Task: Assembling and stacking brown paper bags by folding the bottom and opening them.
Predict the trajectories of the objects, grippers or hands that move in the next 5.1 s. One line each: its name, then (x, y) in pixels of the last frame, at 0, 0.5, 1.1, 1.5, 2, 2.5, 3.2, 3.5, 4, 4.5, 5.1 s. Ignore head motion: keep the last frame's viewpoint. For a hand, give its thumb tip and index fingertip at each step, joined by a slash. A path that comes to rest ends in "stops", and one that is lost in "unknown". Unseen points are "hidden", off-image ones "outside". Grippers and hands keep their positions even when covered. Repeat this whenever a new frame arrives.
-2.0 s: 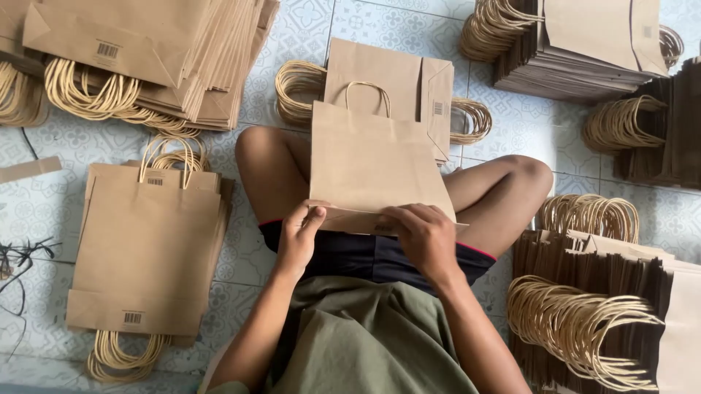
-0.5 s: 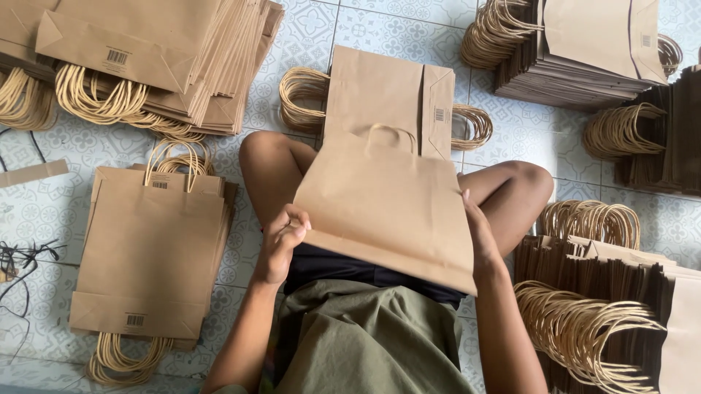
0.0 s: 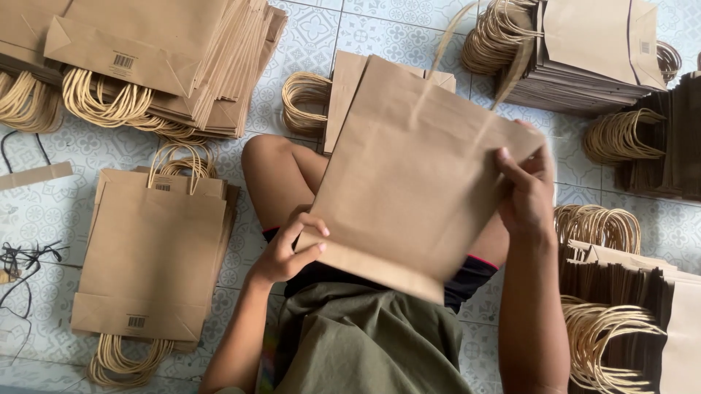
brown paper bag with twisted handles: (414, 177) (410, 220) (402, 220) (409, 227) (407, 237) (419, 258) (457, 225) (455, 226) (446, 235) (440, 242) (430, 293)
left hand: (321, 246)/(325, 236) (345, 226)/(346, 217) (371, 215)/(367, 201) (363, 221)/(358, 227) (379, 245)/(388, 221) (377, 280)/(392, 268) (387, 304)/(394, 279) (386, 306)/(406, 286) (381, 317)/(400, 304) (386, 318)/(402, 307) (391, 363)/(383, 342)
right hand: (498, 151)/(518, 128) (469, 222)/(483, 210) (465, 231)/(483, 223) (485, 272)/(470, 233) (439, 252)/(432, 221) (473, 240)/(459, 229) (573, 152)/(570, 167) (575, 135)/(576, 169) (572, 144)/(564, 151) (548, 151)/(545, 158) (493, 283)/(466, 247)

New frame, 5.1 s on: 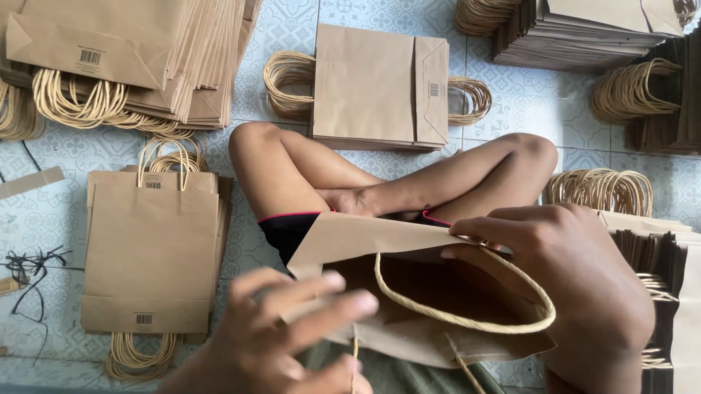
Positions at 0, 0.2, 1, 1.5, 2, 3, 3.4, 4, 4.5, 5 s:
brown paper bag with twisted handles: (418, 287) (416, 284) (417, 220) (388, 186) (388, 172) (371, 194) (327, 174) (389, 189) (392, 173) (387, 85)
left hand: (376, 365)/(362, 348) (339, 322)/(297, 286) (340, 245)/(314, 215) (337, 227)/(308, 197) (329, 211)/(322, 187) (289, 208)/(276, 167) (242, 187)/(223, 164) (225, 156)/(238, 146) (255, 126)/(221, 99) (294, 52)/(278, 29)
right hand: (485, 272)/(454, 235) (474, 271)/(466, 231) (471, 255)/(497, 238) (421, 238)/(438, 231) (446, 249)/(471, 214) (460, 240)/(463, 214) (420, 246)/(425, 226) (467, 198)/(466, 177) (470, 147)/(475, 130) (452, 65)/(462, 56)

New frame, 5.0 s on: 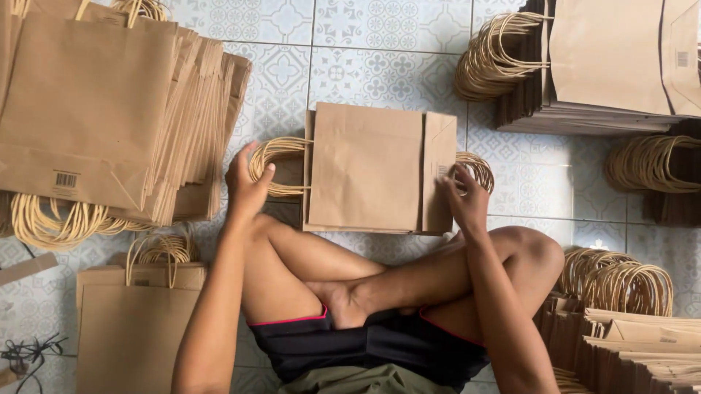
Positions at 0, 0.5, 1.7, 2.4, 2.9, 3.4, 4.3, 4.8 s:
brown paper bag with twisted handles: (380, 167) (373, 168) (371, 161) (381, 112) stops
brown paper bag with twisted handles: (137, 345) (137, 345) (137, 345) (137, 345) (141, 364) (147, 368) (375, 225) (372, 232)
left hand: (274, 168)/(255, 143) (320, 167)/(306, 170) (310, 175)/(288, 159) outside outside outside (303, 306)/(315, 295) (300, 312)/(313, 309)
right hand: (448, 177)/(460, 163) (423, 177)/(442, 162) (421, 178)/(441, 174) (195, 317)/(196, 314) (152, 356)/(139, 331) (192, 330)/(191, 309) (431, 298)/(439, 278) (399, 318)/(396, 319)

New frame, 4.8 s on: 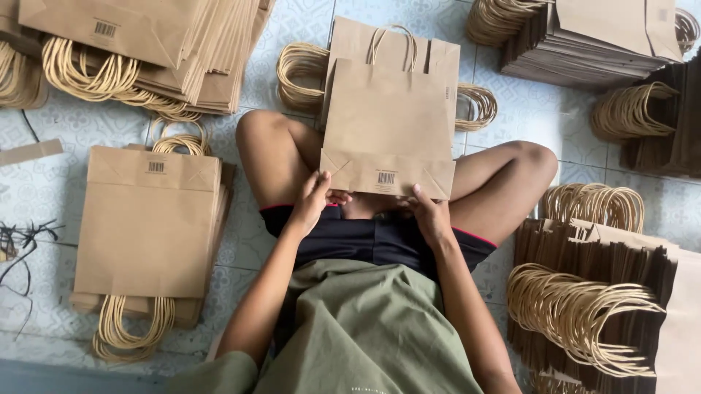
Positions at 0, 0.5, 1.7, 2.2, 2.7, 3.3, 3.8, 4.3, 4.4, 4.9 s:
brown paper bag with twisted handles: (390, 131) (390, 135) (384, 132) (383, 130) (379, 136) (380, 137) (378, 138) (375, 139) (377, 140) (380, 145)
left hand: (328, 173)/(337, 180) (330, 174)/(335, 184) (323, 171)/(328, 181) (322, 171)/(318, 158) (318, 167)/(320, 160) (328, 174)/(327, 165) (326, 170)/(327, 167) (320, 166)/(320, 165) (322, 167)/(323, 165) (315, 163)/(322, 175)
right hand: (418, 181)/(413, 188) (347, 191)/(347, 202) (446, 190)/(426, 203) (448, 191)/(426, 201) (425, 203)/(449, 188) (339, 167)/(337, 164) (355, 177)/(352, 175) (430, 191)/(425, 189) (433, 192)/(427, 192) (443, 186)/(437, 192)

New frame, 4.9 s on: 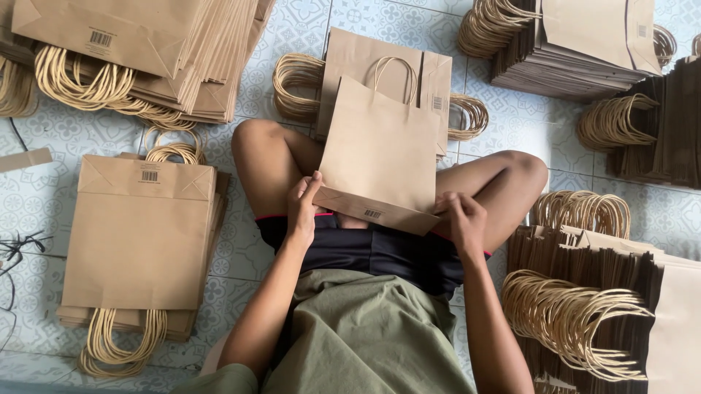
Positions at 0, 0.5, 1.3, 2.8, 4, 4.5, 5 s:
brown paper bag with twisted handles: (380, 154) (386, 170) (407, 202) (404, 219) (436, 231) (444, 265) (441, 261)
left hand: (317, 174)/(323, 185) (308, 207)/(316, 196) (343, 217)/(344, 222) (371, 216)/(376, 202) (377, 285)/(379, 289) (374, 339)/(377, 334) (378, 342)/(401, 314)
right hand: (444, 195)/(438, 200) (445, 161)/(448, 155) (461, 219)/(479, 196) (437, 245)/(430, 212) (507, 170)/(515, 168) (563, 171)/(549, 153) (508, 188)/(523, 163)

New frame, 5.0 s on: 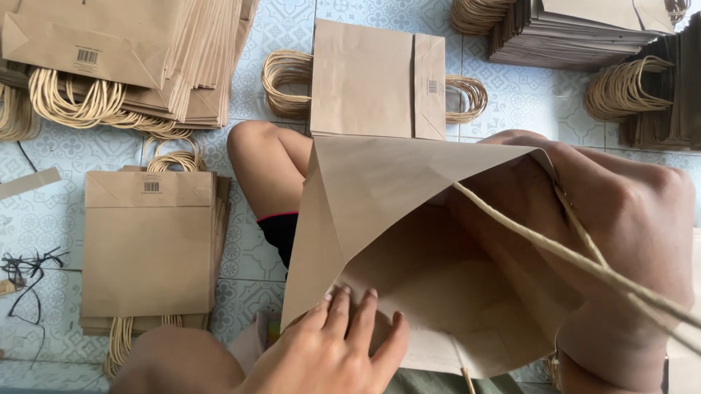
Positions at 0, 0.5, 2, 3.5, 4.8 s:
brown paper bag with twisted handles: (422, 252) (417, 251) (396, 185) (374, 179) (373, 202)
left hand: (368, 337)/(388, 307) (326, 330)/(359, 309) (336, 206)/(311, 182) (244, 160)/(241, 137) (158, 182)/(242, 127)
right hand: (481, 171)/(496, 142) (504, 206)/(490, 193) (431, 209)/(459, 198) (466, 218)/(472, 203) (459, 229)/(455, 223)

